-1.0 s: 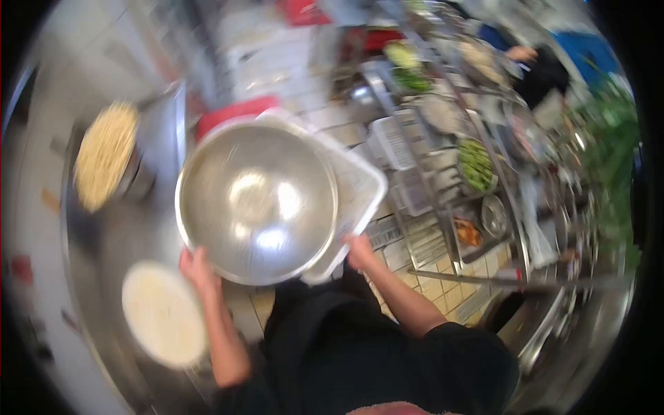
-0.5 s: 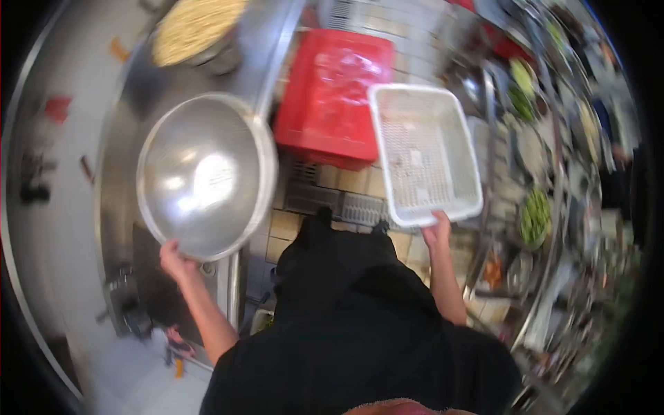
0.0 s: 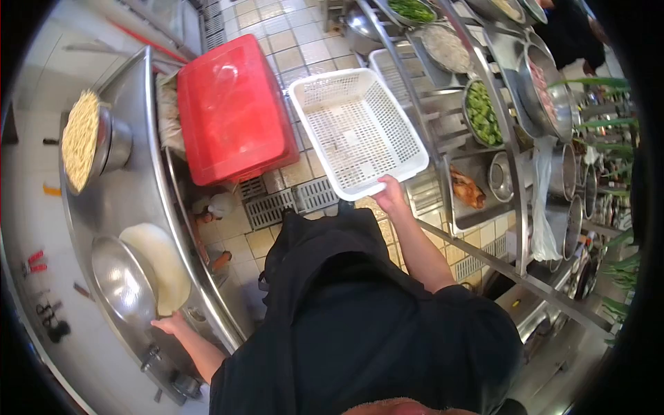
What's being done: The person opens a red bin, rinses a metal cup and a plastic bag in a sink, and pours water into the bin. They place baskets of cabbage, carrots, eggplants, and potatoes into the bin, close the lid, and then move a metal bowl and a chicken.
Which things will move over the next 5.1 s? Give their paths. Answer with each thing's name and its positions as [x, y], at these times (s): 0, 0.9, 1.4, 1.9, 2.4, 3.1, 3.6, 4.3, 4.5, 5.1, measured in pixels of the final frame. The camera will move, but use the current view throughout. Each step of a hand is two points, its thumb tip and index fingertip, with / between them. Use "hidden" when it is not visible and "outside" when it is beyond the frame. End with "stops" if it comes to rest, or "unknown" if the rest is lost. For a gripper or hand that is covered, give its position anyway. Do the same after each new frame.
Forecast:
white perforated plastic basket: [358, 131] [347, 96] [341, 85] [345, 95] [387, 94] [396, 80] stops
small metal bowl: [502, 176] [502, 176] [502, 176] [502, 176] [502, 176] [502, 176] [503, 181] [441, 171] [347, 185] [197, 337]
left hand: [156, 318]/[158, 314] [309, 112]/[313, 105] [299, 79]/[305, 76] [313, 53]/[323, 53] [362, 52]/[358, 55] [312, 126]/[311, 126] [305, 194]/[303, 192] [370, 202]/[366, 194] [335, 220]/[315, 205] [211, 359]/[210, 355]
right hand: [379, 178]/[374, 170] [403, 124]/[391, 132] [402, 104]/[398, 109] [384, 121]/[383, 122] [405, 126]/[393, 123] [424, 134]/[418, 132] [485, 188]/[490, 190] [433, 206]/[433, 199] [353, 234]/[347, 229] [309, 245]/[309, 238]

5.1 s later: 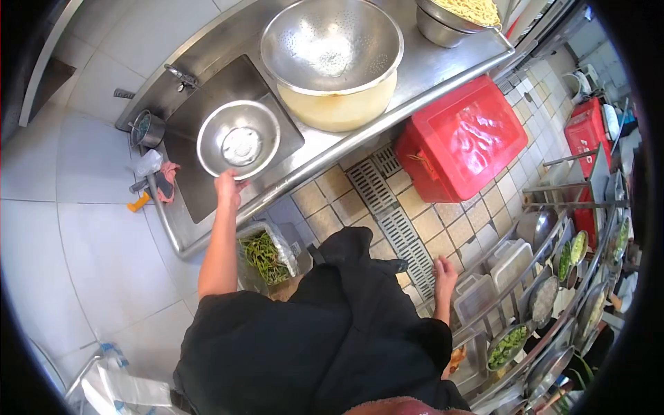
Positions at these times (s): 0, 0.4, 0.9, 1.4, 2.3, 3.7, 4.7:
small metal bowl: [239, 140] [252, 122] [252, 122] [252, 122] hidden hidden hidden
roasted chicken: [456, 359] [456, 359] [456, 359] [456, 354] [461, 370] outside hidden
left hand: [235, 171]/[237, 167] [242, 104]/[241, 111] [297, 93]/[288, 96] [339, 210]/[333, 196] [410, 252]/[411, 245] [436, 353]/[435, 352] [452, 352]/[451, 343]
right hand: [438, 261]/[438, 257] [427, 296]/[427, 294] [437, 340]/[436, 338] [458, 363]/[451, 358] [461, 379]/[464, 368] outside outside

